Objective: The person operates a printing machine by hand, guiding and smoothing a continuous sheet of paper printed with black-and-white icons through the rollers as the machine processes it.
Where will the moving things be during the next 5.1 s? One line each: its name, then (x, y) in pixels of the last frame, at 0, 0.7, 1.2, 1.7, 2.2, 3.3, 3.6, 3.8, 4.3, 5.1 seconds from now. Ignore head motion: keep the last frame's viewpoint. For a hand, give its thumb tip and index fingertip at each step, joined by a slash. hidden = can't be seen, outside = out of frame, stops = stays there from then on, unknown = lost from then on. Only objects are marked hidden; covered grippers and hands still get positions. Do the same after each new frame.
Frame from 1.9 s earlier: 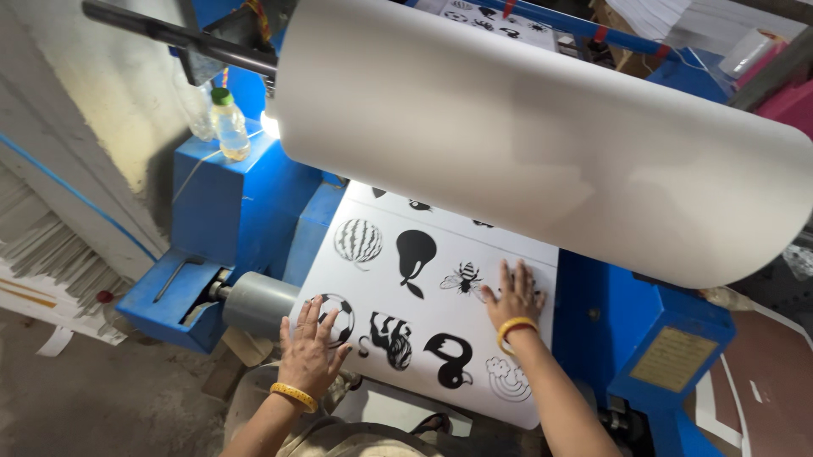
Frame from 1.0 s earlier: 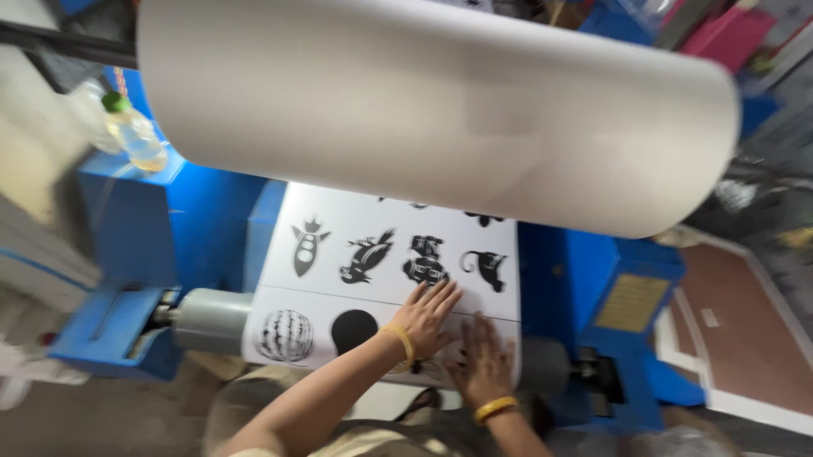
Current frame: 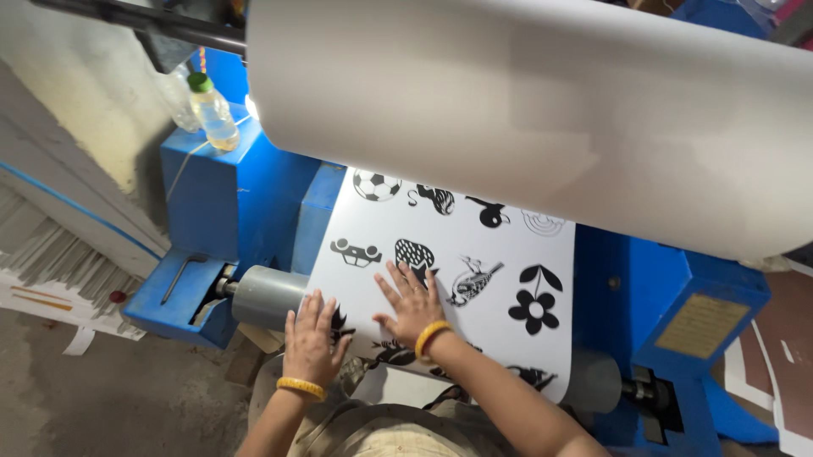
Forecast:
white paper sheet printed with black icons: (445, 277) (443, 279) (432, 282) (443, 286) (446, 281) (437, 275) (433, 273) (429, 298) (439, 302) (448, 274)
left hand: (347, 336)/(330, 296) (384, 325)/(365, 283) (513, 324)/(518, 286) (372, 224)/(358, 200) (349, 315)/(329, 285) (484, 329)/(474, 289) (505, 320)/(504, 285) (459, 278)/(455, 242) (337, 306)/(317, 281) (318, 384)/(302, 343)
right hand: (373, 316)/(377, 275) (523, 290)/(563, 266) (500, 379)/(508, 364) (492, 371)/(505, 345) (387, 286)/(391, 252) (482, 374)/(494, 342) (478, 403)/(491, 362) (475, 404)/(495, 365) (518, 329)/(545, 303) (405, 301)/(415, 264)

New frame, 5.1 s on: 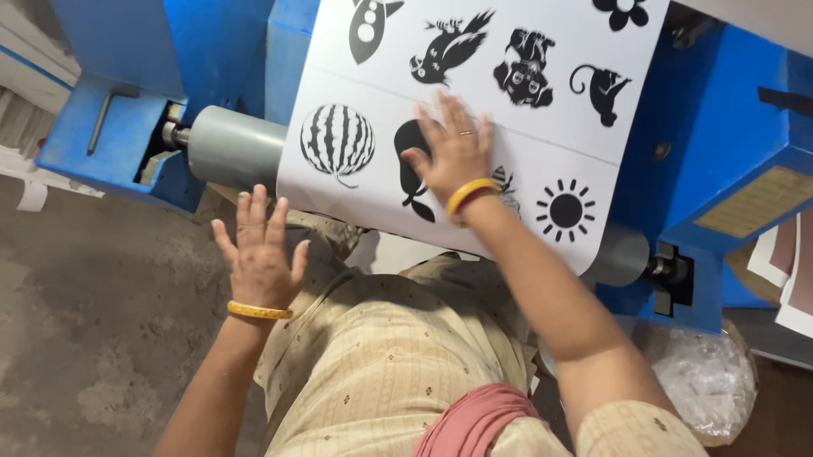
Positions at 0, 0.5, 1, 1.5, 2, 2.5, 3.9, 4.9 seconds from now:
white paper sheet printed with black icons: (464, 121) (462, 106) (460, 120) (458, 118) (469, 111) (465, 112) (465, 144) (461, 99)
left hand: (305, 244)/(281, 199) (331, 237)/(313, 188) (467, 234)/(476, 186) (457, 115)/(447, 55) (332, 169)/(284, 114) (312, 228)/(270, 178) (340, 109)/(316, 79) (380, 215)/(356, 167)
right hand: (407, 153)/(421, 105) (559, 191)/(594, 159) (479, 254)/(479, 233) (470, 269)/(494, 229) (440, 162)/(477, 111) (437, 87)/(462, 39) (453, 288)/(464, 250) (566, 190)/(608, 160)

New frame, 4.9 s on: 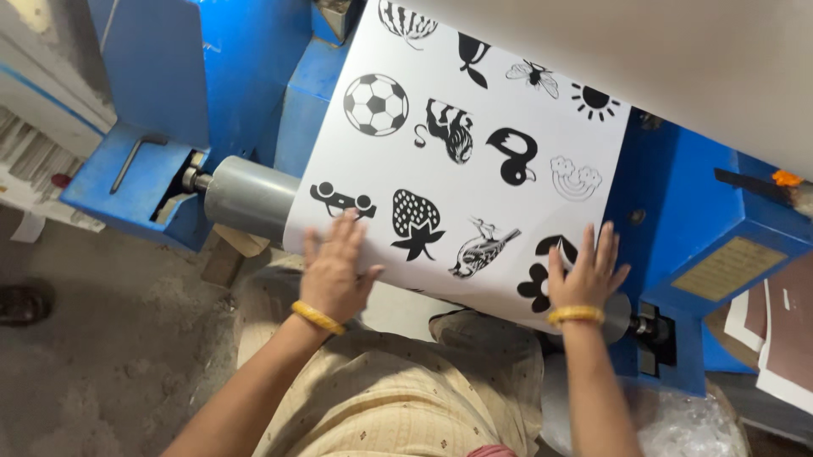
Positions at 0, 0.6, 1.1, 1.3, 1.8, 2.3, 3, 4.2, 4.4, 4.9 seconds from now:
white paper sheet printed with black icons: (457, 165) (457, 170) (458, 173) (460, 175) (464, 173) (457, 172) (453, 179) (457, 177) (455, 179) (455, 186)
left hand: (379, 266)/(359, 220) (509, 250)/(512, 213) (352, 206)/(335, 168) (334, 244)/(316, 206) (318, 271)/(301, 240) (371, 265)/(359, 223) (458, 194)/(452, 148) (343, 272)/(315, 224) (368, 278)/(347, 229) (506, 300)/(523, 250)
right hand: (553, 251)/(590, 225) (479, 329)/(485, 309) (501, 300)/(515, 280) (448, 279)/(457, 253) (423, 204)/(431, 182) (541, 272)/(556, 251) (468, 337)/(483, 304) (492, 217)/(530, 181) (540, 259)/(578, 234) (467, 329)/(480, 299)

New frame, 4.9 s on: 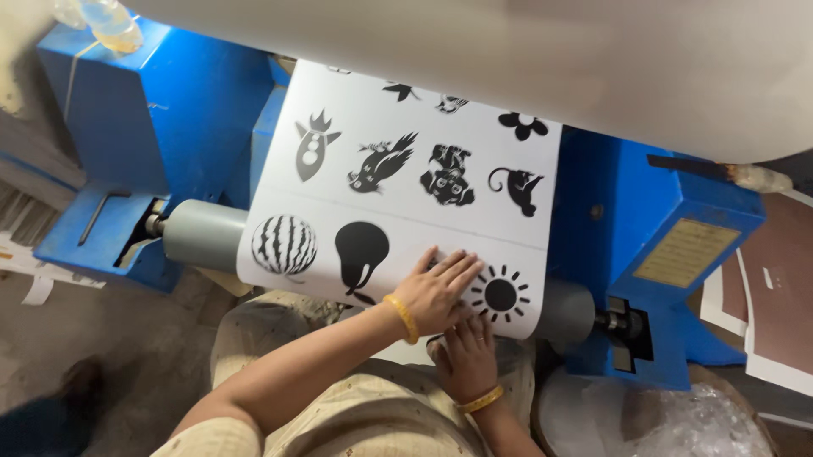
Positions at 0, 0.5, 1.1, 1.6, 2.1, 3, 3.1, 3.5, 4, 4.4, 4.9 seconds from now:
left hand: (469, 309)/(479, 257) (393, 187)/(373, 142) (309, 284)/(273, 242) (309, 298)/(279, 251) (418, 301)/(411, 260) (317, 233)/(300, 199) (304, 253)/(286, 220) (292, 297)/(269, 259) (318, 291)/(303, 250) (426, 276)/(417, 232) (480, 180)/(468, 132)
right hand: (436, 343)/(444, 311) (435, 357)/(443, 319) (322, 260)/(335, 209) (469, 191)/(496, 162) (471, 315)/(478, 297) (434, 319)/(443, 287) (408, 303)/(422, 261) (327, 247)/(329, 202) (511, 212)/(535, 186) (457, 308)/(465, 277) (440, 359)/(455, 323)

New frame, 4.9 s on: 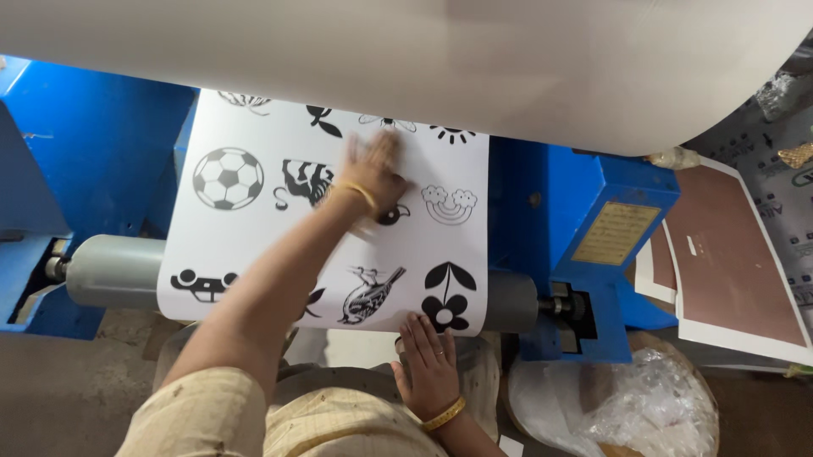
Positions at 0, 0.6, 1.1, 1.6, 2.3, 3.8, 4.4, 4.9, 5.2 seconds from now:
white paper sheet printed with black icons: (330, 218) (348, 214) (345, 210) (345, 208) (336, 210) (339, 207) (340, 212) (344, 211) (337, 209)
left hand: (416, 181)/(399, 133) (240, 247)/(200, 210) (264, 325)/(235, 287) (306, 312)/(283, 268) (402, 201)/(391, 157) (394, 278)/(383, 227) (257, 194)/(211, 160) (234, 247)/(196, 211) (263, 236)/(230, 197)
right hand: (396, 365)/(406, 327) (319, 287)/(329, 232) (344, 142)/(357, 107) (445, 193)/(465, 158) (402, 350)/(399, 346) (403, 322)/(414, 279) (380, 351)/(390, 306) (378, 291)/(397, 247) (410, 274)/(430, 232)

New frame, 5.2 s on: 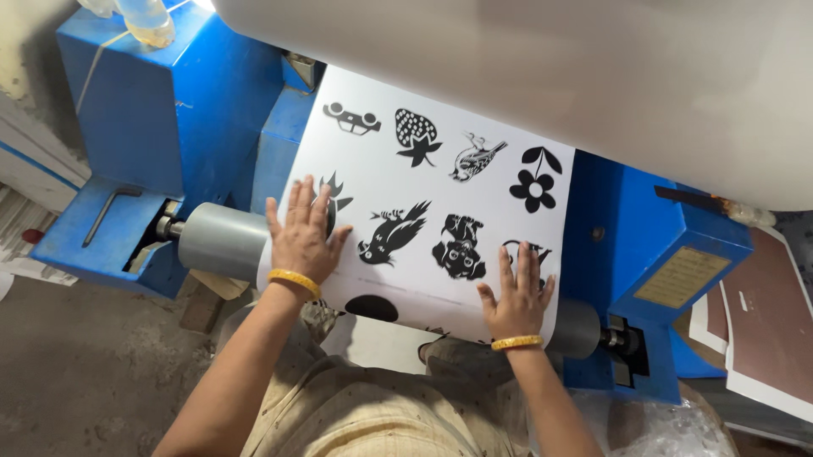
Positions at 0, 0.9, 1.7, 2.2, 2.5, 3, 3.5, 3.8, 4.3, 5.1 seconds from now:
white paper sheet printed with black icons: (419, 213) (423, 215) (420, 209) (426, 218) (425, 213) (420, 214) (417, 217) (425, 224) (419, 221) (412, 229)
left hand: (351, 227)/(326, 186) (394, 336)/(383, 289) (403, 357)/(397, 312) (402, 367)/(396, 320) (380, 321)/(364, 275) (479, 309)/(488, 265) (380, 209)/(361, 169) (324, 248)/(293, 206) (308, 299)/(283, 254) (421, 297)/(414, 250)
right hand: (476, 285)/(499, 248) (382, 240)/(381, 195) (447, 185)/(482, 153) (424, 203)/(437, 163) (499, 243)/(533, 214) (471, 323)/(510, 299) (477, 334)/(474, 325) (419, 294)/(427, 264) (380, 200)/(392, 163) (459, 344)/(476, 307)

